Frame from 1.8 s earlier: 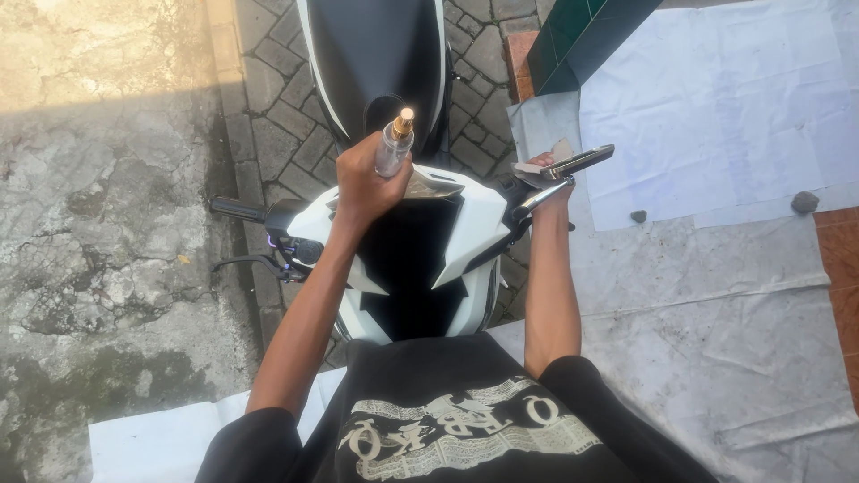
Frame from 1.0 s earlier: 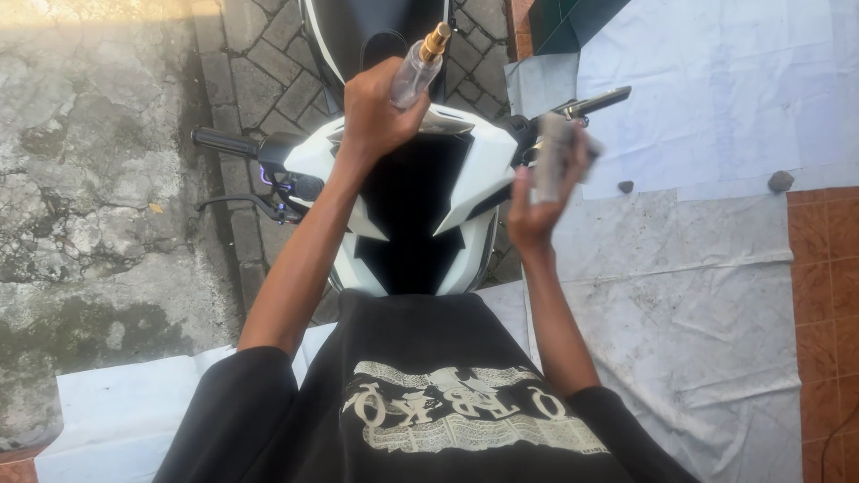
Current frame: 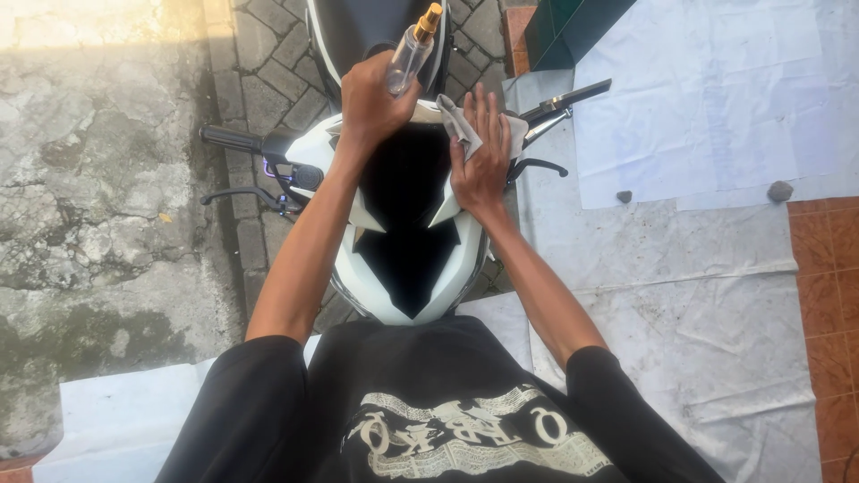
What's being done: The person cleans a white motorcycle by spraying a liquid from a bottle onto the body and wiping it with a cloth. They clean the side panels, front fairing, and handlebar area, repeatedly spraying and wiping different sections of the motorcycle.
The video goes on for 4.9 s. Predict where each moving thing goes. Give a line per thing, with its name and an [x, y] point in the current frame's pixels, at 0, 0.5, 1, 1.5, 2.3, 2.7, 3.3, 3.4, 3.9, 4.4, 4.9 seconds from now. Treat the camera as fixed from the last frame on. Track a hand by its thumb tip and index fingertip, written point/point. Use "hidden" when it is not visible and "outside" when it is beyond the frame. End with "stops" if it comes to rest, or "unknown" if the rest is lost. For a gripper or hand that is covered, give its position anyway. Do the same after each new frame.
light grey cleaning cloth: [479, 131] [470, 171] [423, 252] [520, 189] [446, 261] [503, 144] [454, 218] [432, 251] [526, 205] [431, 254] [452, 249]
left hand: [412, 79]/[403, 80] [410, 82]/[404, 81] [410, 79]/[405, 73] [410, 81]/[405, 76] [408, 76]/[404, 74] [410, 79]/[407, 75] [413, 79]/[410, 75] [414, 78]/[412, 70] [416, 78]/[412, 73] [416, 73]/[412, 70] [419, 77]/[414, 63]
right hand: [456, 136]/[467, 94] [444, 181]/[464, 142] [427, 266]/[428, 230] [503, 202]/[491, 201] [458, 261]/[462, 234] [482, 161]/[511, 119] [438, 240]/[442, 204] [426, 270]/[420, 254] [511, 223]/[491, 247] [422, 274]/[425, 256] [480, 239]/[456, 229]

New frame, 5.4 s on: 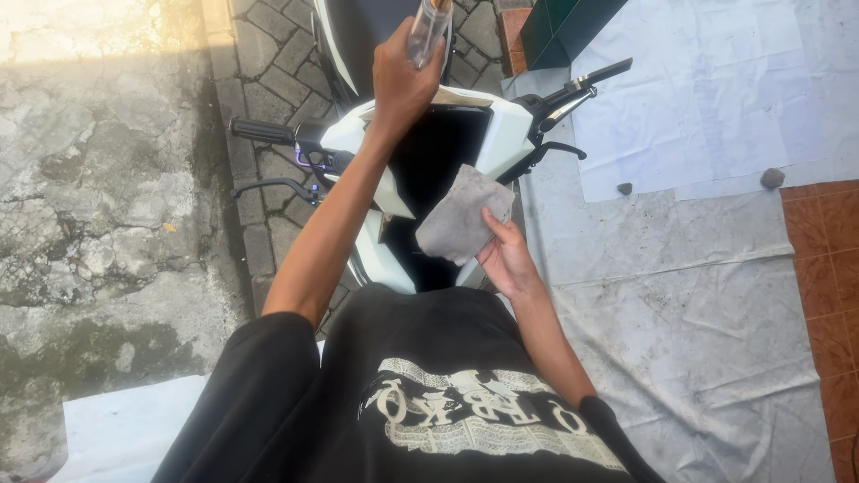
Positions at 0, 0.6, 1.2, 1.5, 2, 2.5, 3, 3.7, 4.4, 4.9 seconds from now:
clear spray bottle with gold nozzle: [428, 28] [295, 163] [250, 197] [248, 208] [216, 224] [203, 116] [250, 91] [241, 90] [247, 98] [243, 108]
light grey cleaning cloth: [463, 217] [453, 248] [335, 258] [351, 307] [392, 279] [485, 212] [489, 116] [483, 108] [475, 106] [453, 111]
left hand: [444, 45]/[435, 34] [345, 164]/[347, 190] [281, 176]/[305, 195] [286, 187]/[302, 206] [259, 218]/[263, 234] [243, 108]/[237, 117] [280, 96]/[275, 109] [279, 90]/[266, 109] [280, 96]/[262, 119] [275, 97]/[263, 114]
right hand: [487, 213]/[470, 205] [472, 246]/[462, 238] [344, 285]/[327, 245] [358, 327]/[363, 342] [411, 271]/[398, 263] [495, 208]/[503, 235] [473, 123]/[487, 101] [461, 106]/[472, 83] [449, 112]/[458, 86] [420, 121]/[427, 88]

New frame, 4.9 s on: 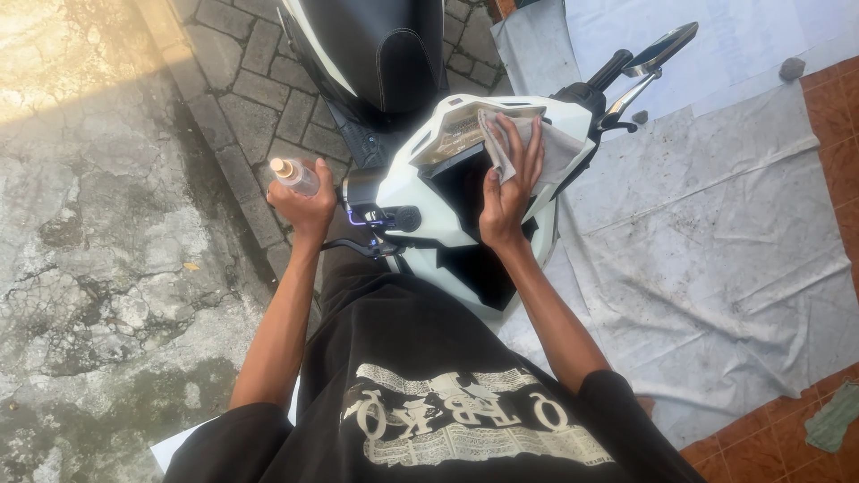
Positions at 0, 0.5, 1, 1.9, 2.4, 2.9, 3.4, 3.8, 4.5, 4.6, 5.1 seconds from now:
clear spray bottle with gold nozzle: [295, 176] [295, 177] [286, 170] [279, 175] [273, 181] [250, 180] [248, 194] [261, 192] [260, 184] [260, 183] [260, 176]
light grey cleaning cloth: [526, 148] [488, 160] [462, 166] [471, 178] [478, 171] [476, 174] [477, 202] [492, 225] [505, 231] [504, 240] [602, 144]
left hand: [323, 154]/[316, 175] [321, 157]/[317, 171] [319, 154]/[314, 165] [312, 158]/[314, 170] [303, 162]/[308, 176] [292, 164]/[283, 178] [292, 177]/[287, 193] [299, 179]/[299, 194] [295, 173]/[297, 187] stops
right hand: [492, 167]/[491, 123] [443, 186]/[427, 150] [417, 200]/[397, 165] [439, 222]/[420, 181] [423, 138]/[447, 92] [404, 169]/[401, 129] [428, 202]/[428, 166] [466, 224]/[481, 193] [490, 249]/[511, 223] [493, 262]/[508, 234] [574, 175]/[660, 153]

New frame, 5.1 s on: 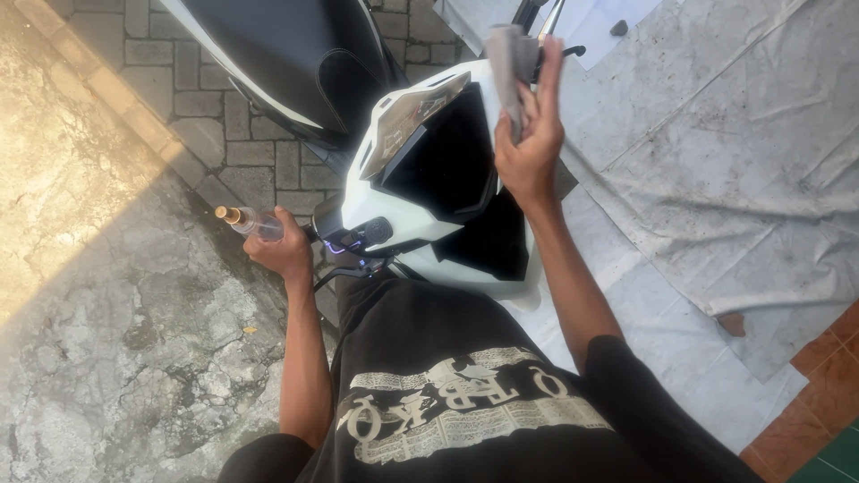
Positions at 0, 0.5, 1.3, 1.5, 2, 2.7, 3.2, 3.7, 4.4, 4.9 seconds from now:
clear spray bottle with gold nozzle: [251, 221] [256, 221] [254, 221] [251, 218] [253, 219] [275, 202] [270, 169] [278, 168] [291, 226] [337, 255]
light grey cleaning cloth: [513, 72] [475, 91] [482, 207] [495, 239] [496, 165] [504, 228] [504, 156] [460, 213] [475, 222] [485, 226]
left hand: [277, 207]/[283, 221] [283, 206]/[287, 218] [280, 203]/[284, 218] [276, 202]/[283, 219] [274, 204]/[284, 217] [308, 186]/[308, 205] [314, 153]/[324, 172] [321, 158]/[329, 172] [322, 202]/[324, 207] [359, 244]/[354, 242]
right hand: [510, 114]/[560, 55] [477, 129]/[472, 93] [486, 226]/[470, 208] [506, 243]/[501, 223] [497, 192]/[487, 161] [515, 231]/[513, 216] [492, 173]/[496, 158] [464, 215]/[450, 214] [488, 231]/[469, 220] [488, 223]/[484, 201]

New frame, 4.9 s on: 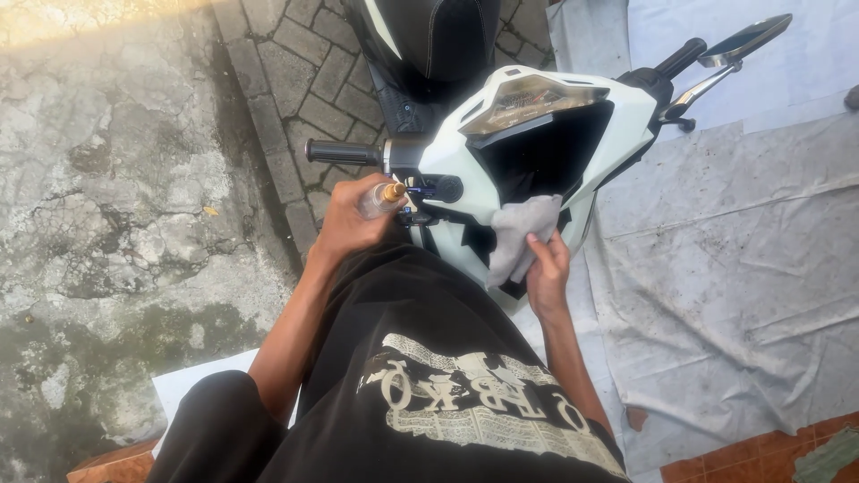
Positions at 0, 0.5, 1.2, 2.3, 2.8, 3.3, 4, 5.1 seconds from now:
clear spray bottle with gold nozzle: [380, 200] [414, 220] [418, 221] [416, 223] [412, 218] stops
light grey cleaning cloth: [521, 236] [490, 158] [446, 169] [484, 195] [514, 257] [501, 217] [455, 231] [470, 185]
left hand: [408, 199]/[406, 195] [415, 220]/[439, 183] [409, 221]/[426, 195] [403, 224]/[434, 187] [404, 223]/[436, 185] [404, 220]/[436, 185] [411, 221]/[432, 194] [405, 226]/[420, 205]
right hand: [528, 236]/[530, 212] [495, 159]/[481, 152] [455, 185]/[439, 174] [484, 213]/[472, 181] [531, 262]/[528, 238] [483, 227]/[473, 210] [426, 240]/[406, 225] [455, 209]/[441, 191]

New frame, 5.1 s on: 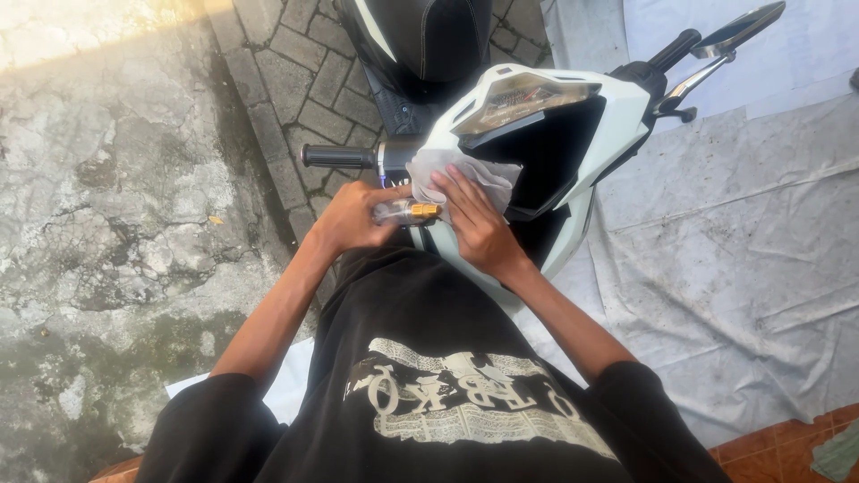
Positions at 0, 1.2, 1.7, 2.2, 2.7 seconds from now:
clear spray bottle with gold nozzle: [400, 212] [406, 214] [414, 216] [415, 202] [318, 133]
light grey cleaning cloth: [464, 181] [518, 197] [475, 197] [572, 221] [513, 207]
left hand: [399, 223]/[414, 202] [396, 217]/[430, 181] [400, 222]/[432, 187] [413, 205]/[437, 164] [342, 127]/[331, 152]
right hand: [449, 206]/[434, 187] [529, 219]/[520, 193] [463, 223]/[456, 203] [571, 227]/[588, 213] [489, 221]/[498, 196]

